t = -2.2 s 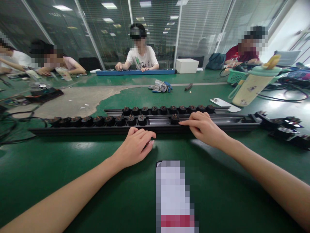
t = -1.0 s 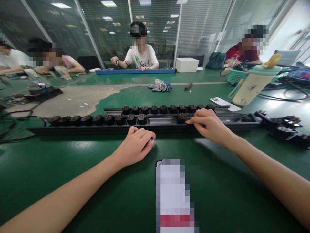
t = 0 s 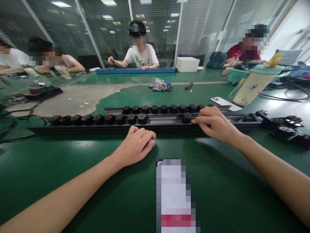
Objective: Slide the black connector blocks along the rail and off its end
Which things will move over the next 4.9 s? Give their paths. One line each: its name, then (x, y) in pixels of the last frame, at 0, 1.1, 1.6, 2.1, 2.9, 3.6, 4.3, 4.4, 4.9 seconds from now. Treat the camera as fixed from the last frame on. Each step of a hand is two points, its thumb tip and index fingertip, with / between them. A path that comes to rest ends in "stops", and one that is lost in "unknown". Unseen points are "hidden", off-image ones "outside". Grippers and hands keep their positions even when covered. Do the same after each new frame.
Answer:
black connector block: (186, 118) (196, 118) (197, 118) (199, 118) (202, 118) (205, 117) (209, 117) (209, 117) (212, 116)
right hand: (198, 121)/(195, 126) (203, 120)/(204, 126) (207, 119)/(204, 123) (193, 120)/(191, 113) (198, 118)/(197, 115) (198, 117)/(201, 113) (202, 116)/(205, 115) (203, 116)/(205, 115) (205, 116)/(208, 115)

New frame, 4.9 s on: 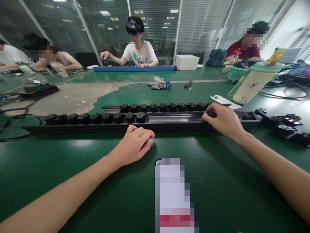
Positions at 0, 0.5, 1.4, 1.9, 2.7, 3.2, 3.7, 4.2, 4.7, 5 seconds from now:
black connector block: (212, 115) (214, 114) (222, 113) (229, 113) hidden hidden hidden hidden hidden hidden
left hand: (152, 140)/(153, 140) (152, 141)/(153, 140) (152, 140)/(153, 140) (152, 140)/(153, 140) (152, 140)/(153, 140) (152, 141)/(153, 141) (152, 140)/(153, 141) (152, 141)/(153, 140) (151, 139)/(152, 138) (148, 135)/(151, 128)
right hand: (204, 115)/(207, 113) (206, 114)/(210, 112) (213, 112)/(221, 112) (219, 110)/(228, 112) (230, 109)/(239, 113) (239, 109)/(249, 113) (243, 109)/(253, 112) (249, 107)/(261, 112) (243, 114)/(252, 114) (242, 106)/(252, 107)

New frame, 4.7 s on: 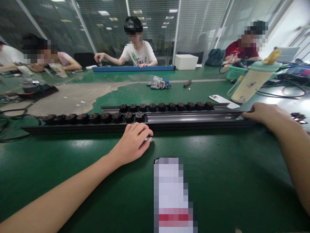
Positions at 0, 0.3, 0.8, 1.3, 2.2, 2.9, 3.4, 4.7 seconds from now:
black connector block: (140, 117) (140, 117) (140, 117) (141, 117) (153, 117) (160, 117) (164, 117) (185, 117)
left hand: (150, 139)/(151, 137) (147, 135)/(150, 128) (144, 131)/(142, 127) (142, 130)/(140, 128) (147, 132)/(148, 128) (155, 136)/(156, 132) (158, 138)/(160, 135) (142, 126)/(133, 111)
right hand: (242, 114)/(251, 113) (241, 105)/(250, 106) (202, 112)/(208, 115) (199, 115)/(205, 119) (199, 115)/(205, 121) (190, 117)/(188, 115) (170, 129)/(161, 118) (184, 117)/(181, 112)

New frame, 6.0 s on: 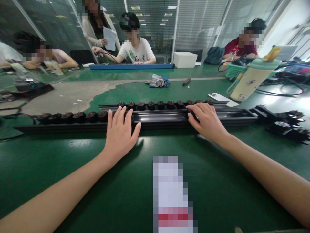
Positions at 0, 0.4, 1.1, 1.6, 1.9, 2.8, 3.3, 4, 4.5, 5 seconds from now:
black connector block: (192, 115) (192, 115) (202, 114) (202, 113) (204, 113) (207, 113) (208, 113) (214, 112) (217, 112) (217, 111)
right hand: (190, 115)/(186, 110) (189, 116)/(186, 111) (197, 113)/(195, 110) (195, 113)/(199, 108) (195, 113)/(200, 111) (200, 112)/(204, 111) (202, 112)/(205, 112) (207, 111)/(211, 112) (209, 110)/(216, 112) (209, 110)/(216, 112)

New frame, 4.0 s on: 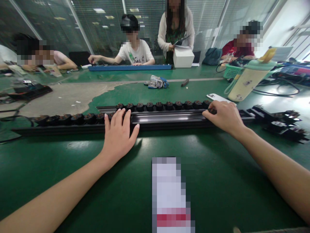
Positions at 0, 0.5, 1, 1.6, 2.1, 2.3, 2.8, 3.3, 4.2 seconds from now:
black connector block: (212, 113) (215, 112) (215, 112) (214, 111) (215, 112) (219, 111) (221, 111) (227, 110) (240, 110)
right hand: (205, 112)/(209, 112) (207, 111)/(214, 112) (208, 110)/(214, 112) (206, 110)/(214, 111) (208, 109)/(214, 111) (212, 109)/(218, 110) (215, 108)/(221, 110) (219, 108)/(225, 110) (231, 106)/(239, 110)

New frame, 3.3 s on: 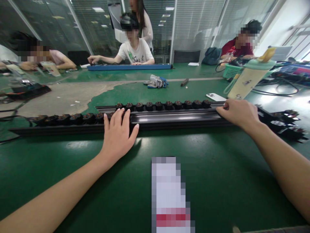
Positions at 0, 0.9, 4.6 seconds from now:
black connector block: (226, 110) (240, 109) hidden
right hand: (218, 108)/(225, 110) (230, 106)/(238, 110) unknown

